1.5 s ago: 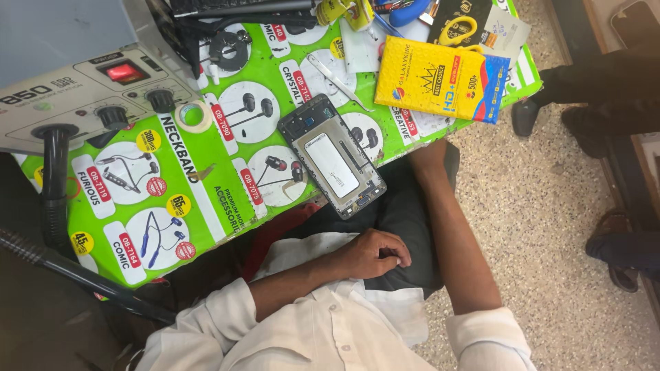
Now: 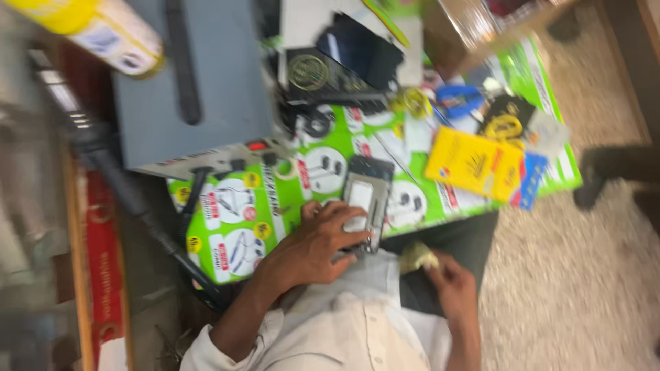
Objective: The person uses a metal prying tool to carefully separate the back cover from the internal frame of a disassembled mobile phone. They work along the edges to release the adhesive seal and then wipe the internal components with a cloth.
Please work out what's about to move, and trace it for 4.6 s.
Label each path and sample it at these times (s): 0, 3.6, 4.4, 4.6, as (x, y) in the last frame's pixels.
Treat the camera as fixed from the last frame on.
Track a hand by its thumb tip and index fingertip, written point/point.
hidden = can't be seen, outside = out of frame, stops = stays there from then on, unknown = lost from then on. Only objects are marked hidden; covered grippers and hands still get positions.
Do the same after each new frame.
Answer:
disassembled phone frame: (364, 204) (296, 213) (378, 198) (388, 194)
small yellow cloth: (418, 258) (513, 122) (456, 231) (443, 224)
left hand: (353, 262)/(372, 237) (119, 76)/outside (390, 248)/(358, 181) (387, 237)/(367, 179)
right hand: (438, 263)/(439, 253) (511, 104)/(505, 82) (451, 235)/(455, 223) (438, 226)/(444, 215)

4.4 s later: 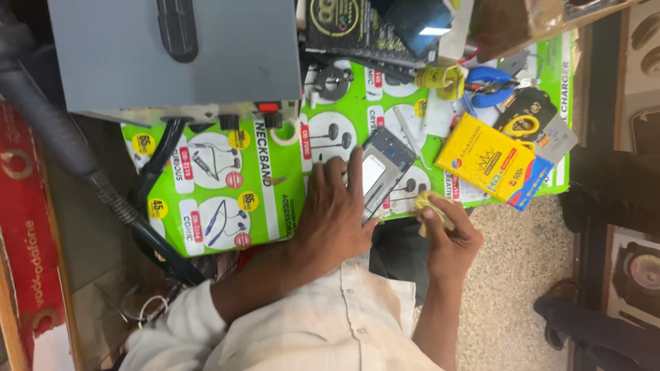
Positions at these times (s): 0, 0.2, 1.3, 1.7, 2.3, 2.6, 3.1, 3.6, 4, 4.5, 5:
small yellow cloth: (430, 210) (422, 203) (389, 201) (379, 205) (367, 210) (361, 213) (384, 197) (406, 181) (410, 179) (415, 176) (409, 178)
left hand: (372, 223)/(353, 150) (370, 211)/(361, 148) (407, 170)/(434, 108) (405, 170)/(430, 108) (403, 170)/(428, 108) (405, 170)/(428, 108) (404, 169)/(429, 114) (401, 170)/(421, 123) (399, 172)/(421, 122) (393, 176)/(416, 130) (392, 176)/(415, 132)
right hand: (425, 213)/(431, 202) (417, 204)/(425, 194) (396, 214)/(390, 192) (400, 219)/(399, 196) (382, 221)/(383, 202) (372, 228)/(368, 206) (393, 220)/(391, 197) (401, 204)/(405, 187) (399, 207)/(398, 196) (408, 199)/(409, 187) (398, 206)/(400, 190)

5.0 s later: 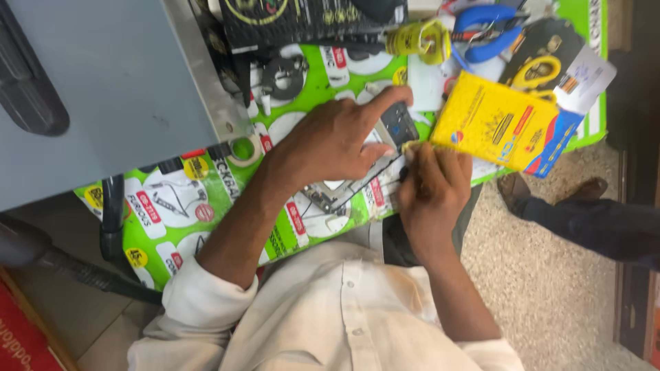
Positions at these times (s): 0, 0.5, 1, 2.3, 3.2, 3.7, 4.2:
disassembled phone frame: (361, 155) (362, 153) (362, 153) (353, 155) (354, 156) (361, 159) (369, 166)
small yellow cloth: (410, 148) (364, 185) (347, 199) (404, 160) (368, 184) (460, 170) (431, 199)
left hand: (389, 154)/(406, 98) (387, 157)/(404, 97) (385, 156)/(404, 100) (377, 162)/(406, 109) (376, 164)/(407, 112) (385, 161)/(413, 110) (386, 165)/(415, 109)
right hand: (403, 181)/(402, 165) (372, 202)/(369, 196) (367, 218)/(359, 190) (401, 192)/(402, 165) (377, 211)/(370, 185) (446, 178)/(448, 174) (431, 189)/(447, 182)

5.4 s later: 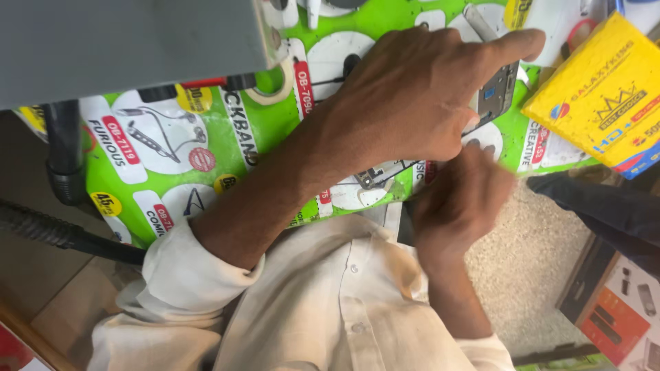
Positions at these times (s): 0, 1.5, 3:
disassembled phone frame: (433, 122) (423, 117) (418, 119)
right hand: (436, 168)/(442, 151) (414, 184)/(412, 162) (440, 166)/(445, 148)

